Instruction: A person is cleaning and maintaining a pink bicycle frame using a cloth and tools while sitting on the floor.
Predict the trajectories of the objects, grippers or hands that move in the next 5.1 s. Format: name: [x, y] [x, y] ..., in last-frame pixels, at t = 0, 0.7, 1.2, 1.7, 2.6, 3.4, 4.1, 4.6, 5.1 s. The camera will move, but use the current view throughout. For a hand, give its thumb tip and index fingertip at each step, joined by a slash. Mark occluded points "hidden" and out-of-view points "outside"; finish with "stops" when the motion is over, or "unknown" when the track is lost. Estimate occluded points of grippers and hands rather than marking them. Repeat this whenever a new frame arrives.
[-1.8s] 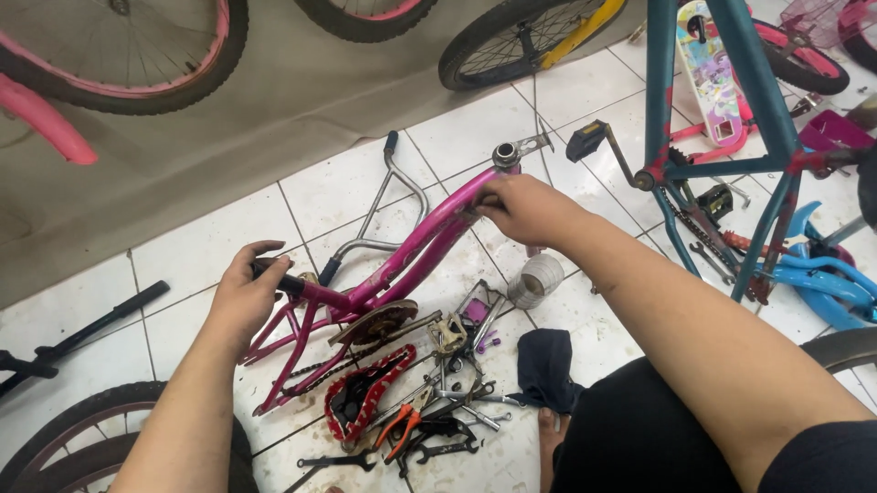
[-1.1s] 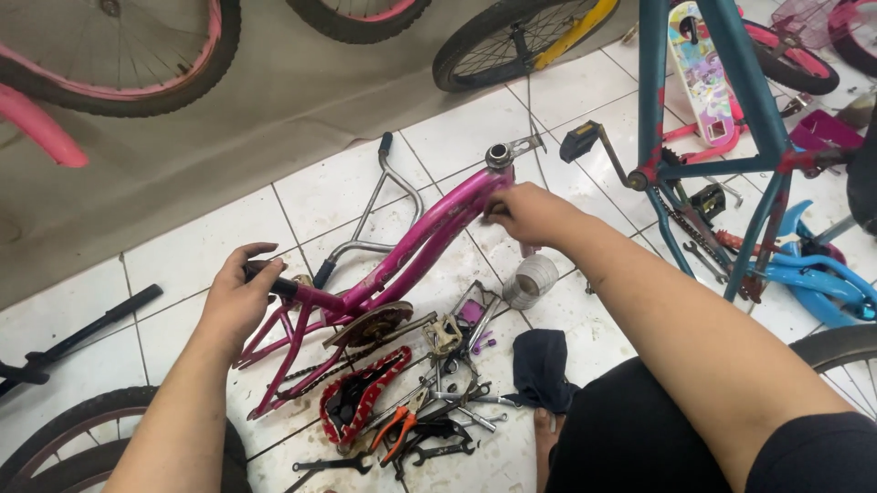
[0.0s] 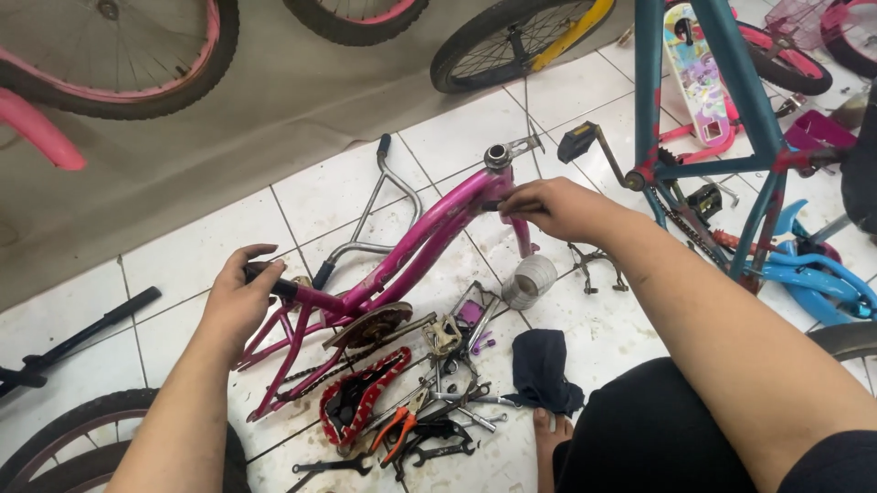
small paintbrush: [499, 205] [513, 211] [513, 214] [521, 200] [517, 208] [507, 200] [464, 241] [423, 247] [383, 264]
left hand: [280, 264]/[272, 251] [279, 262]/[270, 250] [281, 262]/[271, 251] [281, 264]/[272, 251] [281, 264]/[271, 251] [283, 265]/[272, 251] [288, 263]/[279, 249] [280, 269]/[277, 251] [272, 280]/[262, 257]
right hand: [515, 217]/[500, 212] [518, 247]/[509, 225] [532, 230]/[523, 224] [535, 207]/[532, 198] [524, 211]/[522, 205] [517, 201]/[519, 199] [477, 241]/[470, 240] [440, 251]/[437, 252] [400, 270]/[399, 272]

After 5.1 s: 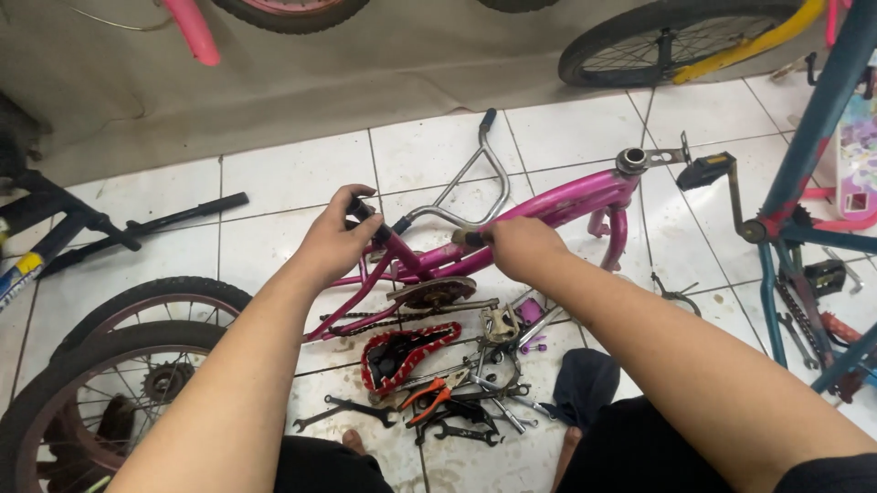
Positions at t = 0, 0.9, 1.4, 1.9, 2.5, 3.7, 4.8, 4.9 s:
pink bicycle frame: [477, 244] [472, 233] [459, 249] [464, 250] [454, 253] [470, 246] [460, 248] [463, 248]
small paintbrush: [480, 238] [440, 270] [417, 228] [421, 231] [417, 238] [369, 265] [347, 272] [350, 273]
left hand: [381, 221]/[374, 196] [351, 213]/[363, 193] [335, 219]/[348, 204] [363, 267]/[346, 230] [352, 286]/[341, 263] [344, 291]/[332, 274] stops
right hand: [496, 249]/[491, 251] [449, 276]/[449, 274] [425, 224]/[437, 221] [426, 230]/[435, 226] [426, 234]/[434, 229] [380, 271]/[379, 262] [338, 260]/[351, 260] [341, 264]/[351, 262]

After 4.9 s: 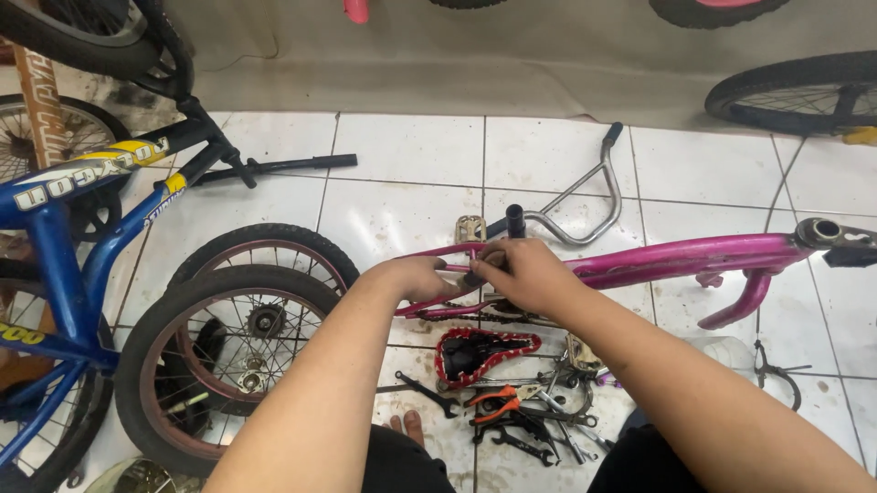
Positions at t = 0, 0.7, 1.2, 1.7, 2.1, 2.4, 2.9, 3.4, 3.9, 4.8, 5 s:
pink bicycle frame: [586, 274] [584, 273] [578, 273] [574, 273] [573, 273] [566, 275] [564, 277] [563, 273] [566, 272] [553, 275] [553, 276]
small paintbrush: [477, 274] [476, 277] [467, 291] [453, 297] [430, 300] [412, 310] [407, 334] [409, 333] [401, 338] [411, 339] [413, 339]
left hand: [457, 292]/[443, 268] [452, 290]/[440, 266] [448, 291]/[438, 267] [446, 287]/[434, 264] [415, 281]/[404, 273] [407, 279]/[401, 278] [416, 280]/[407, 277] [418, 281]/[410, 274] [416, 282]/[408, 276] stops
right hand: [473, 264]/[477, 262] [475, 266]/[479, 266] [459, 285]/[464, 283] [449, 301]/[449, 297] [429, 301]/[430, 295] [404, 318]/[407, 311] [399, 338]/[400, 330] [403, 353]/[403, 340] [398, 351]/[397, 337] [404, 344]/[404, 331] [405, 341]/[408, 326]

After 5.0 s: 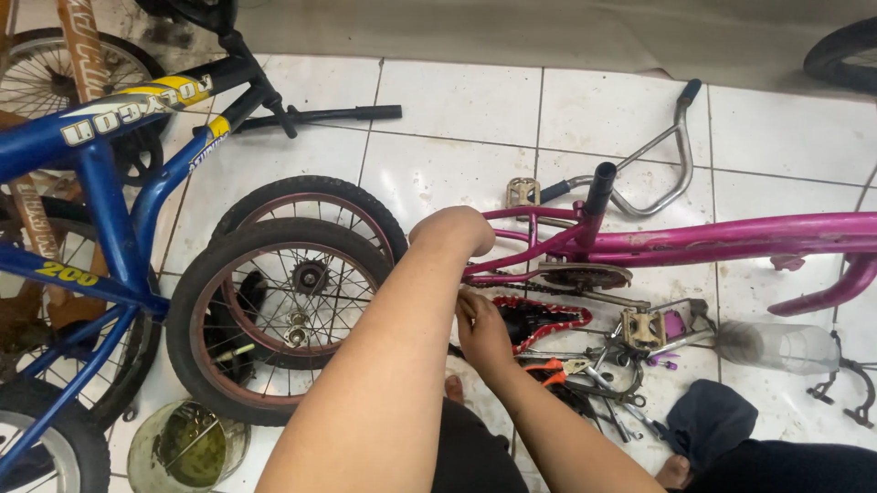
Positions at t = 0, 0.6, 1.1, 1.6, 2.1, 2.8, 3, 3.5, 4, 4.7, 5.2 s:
small paintbrush: [463, 305] [467, 293] [470, 282] [491, 270] [511, 263] [529, 262] [545, 230] [513, 229] [499, 231] [490, 253] [486, 236]
left hand: [474, 245]/[465, 244] [479, 245]/[468, 246] [479, 242]/[467, 241] [483, 246]/[467, 243] [489, 248]/[476, 243] [498, 247]/[479, 242] [497, 244]/[477, 240] [477, 239]/[462, 240] [469, 242]/[454, 238] [473, 238]/[458, 237] [462, 242]/[450, 237]
right hand: [455, 307]/[458, 292] [451, 298]/[451, 283] [458, 281]/[459, 276] [492, 263]/[492, 263] [513, 264]/[511, 260] [535, 257]/[533, 259] [545, 236]/[543, 233] [507, 241]/[506, 229] [492, 241]/[495, 230] [483, 251]/[480, 240] [478, 239]/[480, 223]

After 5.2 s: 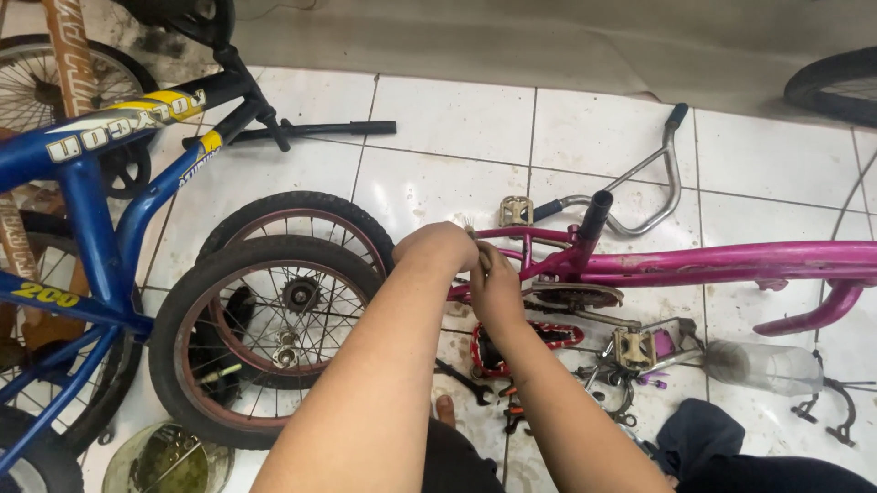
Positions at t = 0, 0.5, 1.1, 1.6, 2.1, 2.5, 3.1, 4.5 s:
pink bicycle frame: [632, 268] [647, 269] [659, 285] [701, 295] [740, 296] [731, 292] [726, 294] outside
small paintbrush: [481, 255] [472, 273] [663, 313] [836, 369] [813, 379] [827, 385] stops
dark navy cloth: [699, 434] [699, 434] [699, 434] [699, 434] [699, 434] [699, 434] [669, 430] [870, 345]
left hand: [458, 263]/[446, 257] [463, 266]/[450, 262] [512, 267]/[492, 234] [599, 266]/[565, 219] [617, 242]/[600, 228] [614, 242]/[603, 232] [612, 241]/[598, 232] [841, 269]/[783, 268]
right hand: [473, 259]/[475, 243] [476, 285]/[478, 275] [666, 327]/[669, 321] [858, 357]/[855, 359] [847, 380]/[825, 369] [851, 394]/[846, 385] [664, 434]/[702, 416] outside/[843, 259]

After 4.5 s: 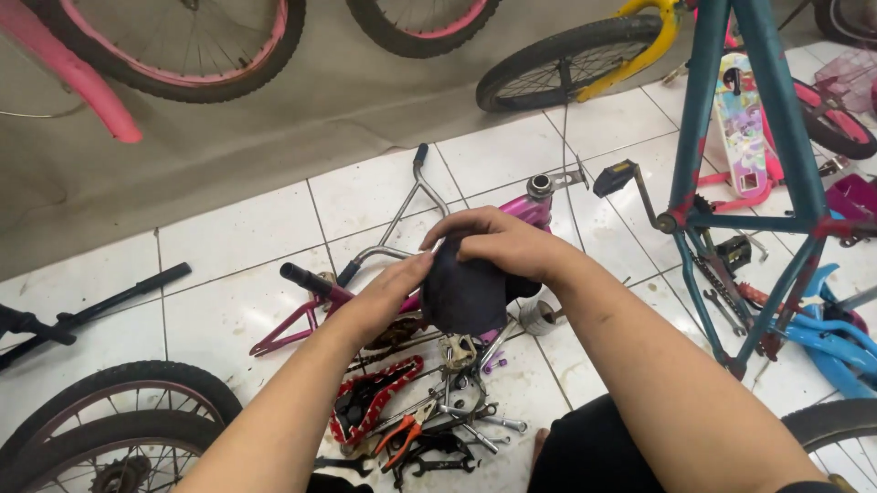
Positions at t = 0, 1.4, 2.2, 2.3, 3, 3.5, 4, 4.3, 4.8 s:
pink bicycle frame: [407, 301] [407, 301] [407, 301] [407, 301] [420, 278] [406, 283] [392, 286] stops
dark navy cloth: [466, 290] [453, 263] [440, 279] [448, 276] [470, 241] [453, 250] [430, 272] [418, 281] [407, 288]
left hand: [419, 252]/[434, 257] [450, 222]/[416, 233] [459, 257]/[415, 212] [457, 256]/[424, 223] [327, 267]/[323, 260] [319, 277]/[314, 268] [325, 285]/[311, 265] [330, 284]/[320, 282] [328, 284]/[320, 281]
right hand: [459, 255]/[424, 243] [449, 210]/[443, 220] [441, 218]/[434, 230] [447, 219]/[444, 227] [444, 263]/[448, 241] [459, 263]/[445, 240] [414, 312]/[400, 287] [414, 303]/[396, 292] [392, 329]/[373, 304]

